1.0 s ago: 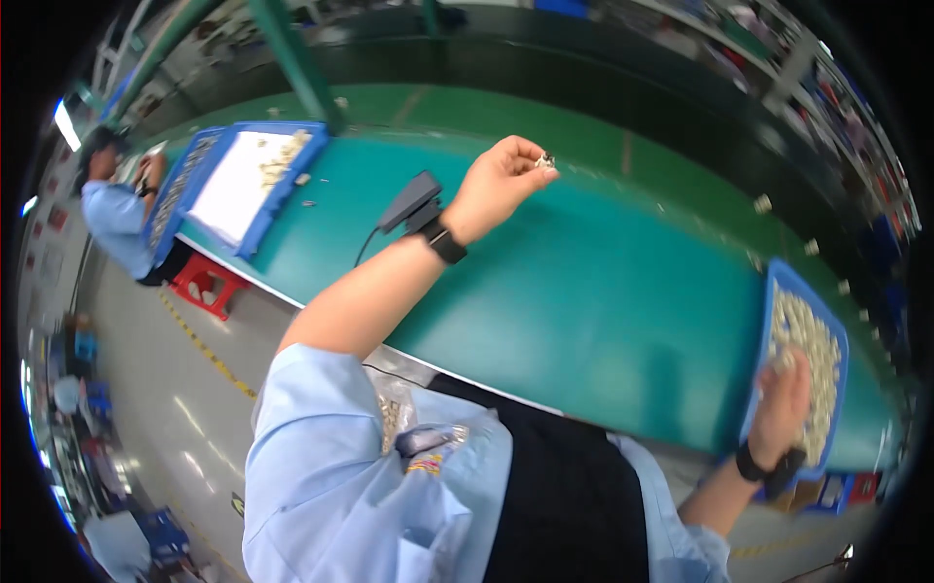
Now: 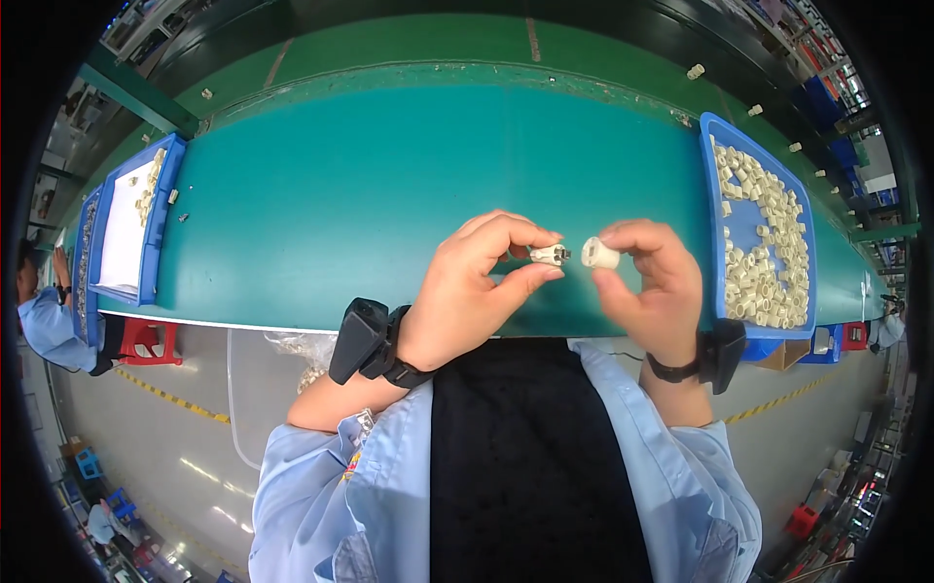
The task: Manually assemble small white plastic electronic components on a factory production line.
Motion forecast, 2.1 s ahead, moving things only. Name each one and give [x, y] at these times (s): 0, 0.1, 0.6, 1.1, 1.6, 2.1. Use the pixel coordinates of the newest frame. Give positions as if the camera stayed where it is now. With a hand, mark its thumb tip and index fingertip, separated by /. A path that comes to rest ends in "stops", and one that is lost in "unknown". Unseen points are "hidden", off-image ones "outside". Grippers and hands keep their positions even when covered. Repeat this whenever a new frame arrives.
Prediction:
white plastic socket core with metal contacts: [550, 255] [546, 256] [549, 261] [546, 264] [538, 268] [592, 37]
white plastic cylindrical housing cap: [600, 254] [603, 257] [600, 257] [575, 260] [564, 266] [619, 36]
left hand: [551, 272]/[550, 243] [546, 271]/[546, 241] [547, 279]/[554, 252] [547, 272]/[555, 262] [535, 273]/[527, 251] [512, 242]/[509, 216]
right hand: [604, 269]/[602, 233] [602, 270]/[601, 237] [604, 257]/[597, 233] [568, 267]/[572, 244] [553, 276]/[549, 250] [598, 49]/[606, 39]

